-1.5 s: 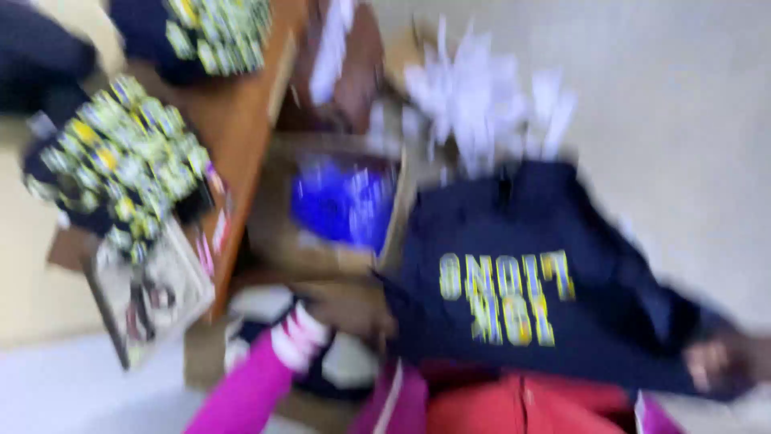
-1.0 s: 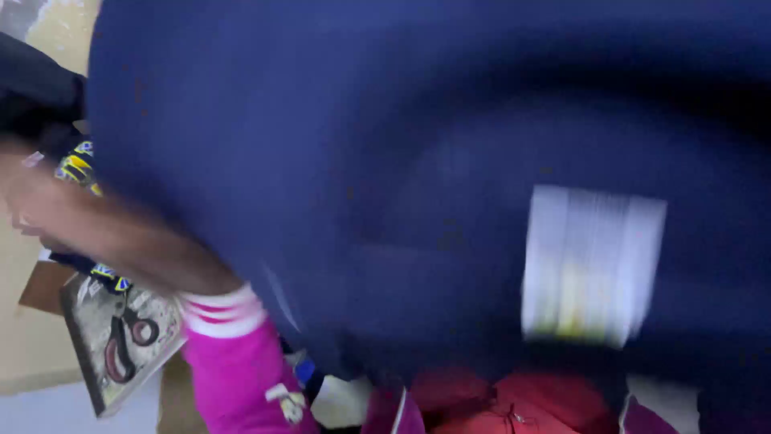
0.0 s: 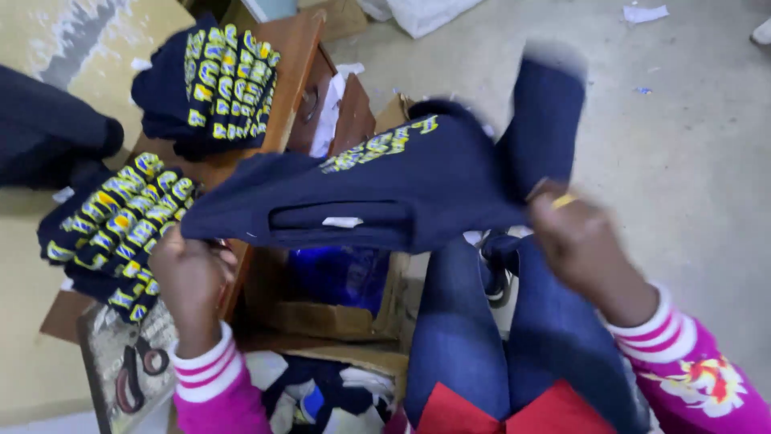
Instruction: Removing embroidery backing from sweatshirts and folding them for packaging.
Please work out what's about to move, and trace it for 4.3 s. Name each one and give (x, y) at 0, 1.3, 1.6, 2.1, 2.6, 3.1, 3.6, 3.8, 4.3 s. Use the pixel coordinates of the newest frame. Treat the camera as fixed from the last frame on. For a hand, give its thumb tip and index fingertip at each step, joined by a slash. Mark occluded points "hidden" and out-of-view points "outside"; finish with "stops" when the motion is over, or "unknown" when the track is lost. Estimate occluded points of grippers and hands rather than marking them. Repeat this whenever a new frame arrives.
navy ISK LIONS sweatshirt: (385, 175) (520, 311) (519, 308) (505, 316) (507, 321) (490, 315) (493, 276) stops
left hand: (199, 245)/(220, 244) (509, 342)/(520, 333) (504, 388)/(517, 369) (402, 352)/(414, 332) (353, 337)/(354, 325) (293, 333)/(303, 316) (314, 270)/(308, 263) (313, 282)/(307, 280) (333, 275)/(332, 288)
right hand: (539, 220)/(535, 214) (646, 406)/(626, 396) (559, 408)/(551, 393) (648, 420)/(639, 418) (649, 400)/(630, 391) (654, 381)/(634, 377) (659, 254)/(616, 251) (655, 331)/(626, 321) (688, 317)/(680, 314)

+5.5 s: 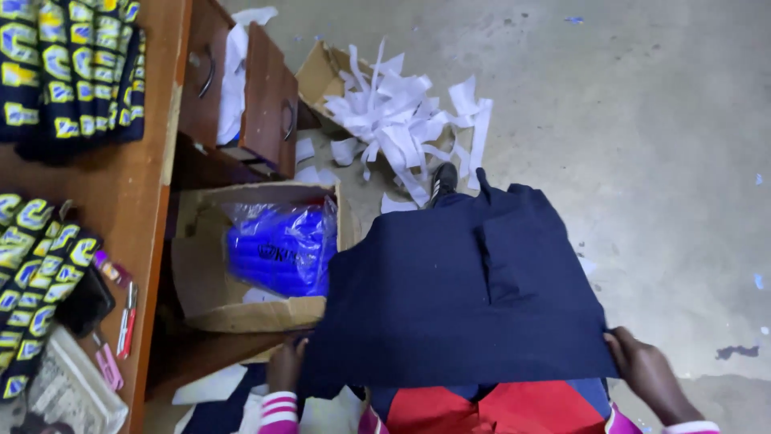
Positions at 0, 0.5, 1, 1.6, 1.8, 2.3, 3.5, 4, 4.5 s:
navy ISK LIONS sweatshirt: (455, 299) (462, 304) (483, 304) (485, 289) (482, 285) (467, 293) (466, 323) (470, 324) (476, 310)
left hand: (307, 339)/(302, 334) (446, 286)/(455, 283) (502, 233)/(492, 228) (560, 369)/(571, 367) (549, 360)/(542, 368) (456, 264)/(464, 242) (317, 334)/(320, 305) (446, 282)/(456, 277) (547, 324)/(547, 319)
right hand: (607, 340)/(611, 342) (565, 313)/(545, 318) (572, 314)/(547, 323) (632, 290)/(573, 307) (581, 289)/(585, 287) (588, 253)/(587, 253) (601, 322)/(598, 316) (598, 294)/(585, 312) (599, 322)/(583, 323)

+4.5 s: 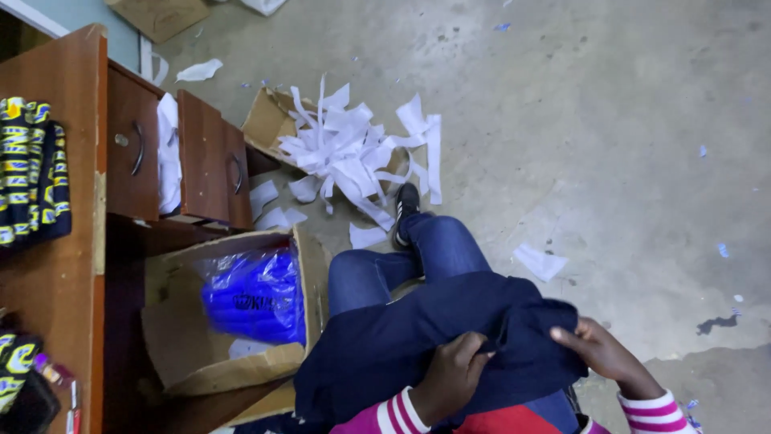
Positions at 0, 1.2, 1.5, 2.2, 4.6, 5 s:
navy ISK LIONS sweatshirt: (428, 344) (426, 352) (410, 359) (397, 339) (484, 339) (482, 351)
left hand: (488, 352)/(488, 347) (330, 360)/(336, 352) (342, 430)/outside (371, 400)/(361, 380) (553, 354)/(557, 315) (565, 426)/(583, 422)
right hand: (551, 332)/(539, 334) (451, 316)/(439, 287) (384, 352)/(365, 324) (342, 419)/(325, 395) (519, 418)/outside (460, 313)/(452, 280)

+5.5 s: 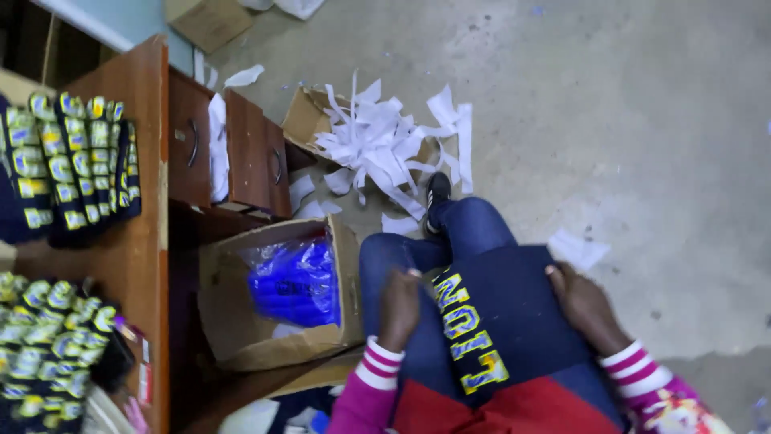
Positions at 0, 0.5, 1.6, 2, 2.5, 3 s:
navy ISK LIONS sweatshirt: (506, 319) (444, 298) (369, 310) (367, 301) (369, 304) (380, 302)
left hand: (418, 276)/(412, 285) (400, 296)/(389, 260) (336, 346)/(328, 322) (374, 312)/(379, 313) (371, 331)/(386, 335) (381, 364)/(398, 374)
right hand: (549, 272)/(553, 265) (513, 278)/(521, 251) (402, 315)/(420, 284) (407, 316)/(409, 295) (415, 313)/(416, 295) (418, 309)/(418, 295)

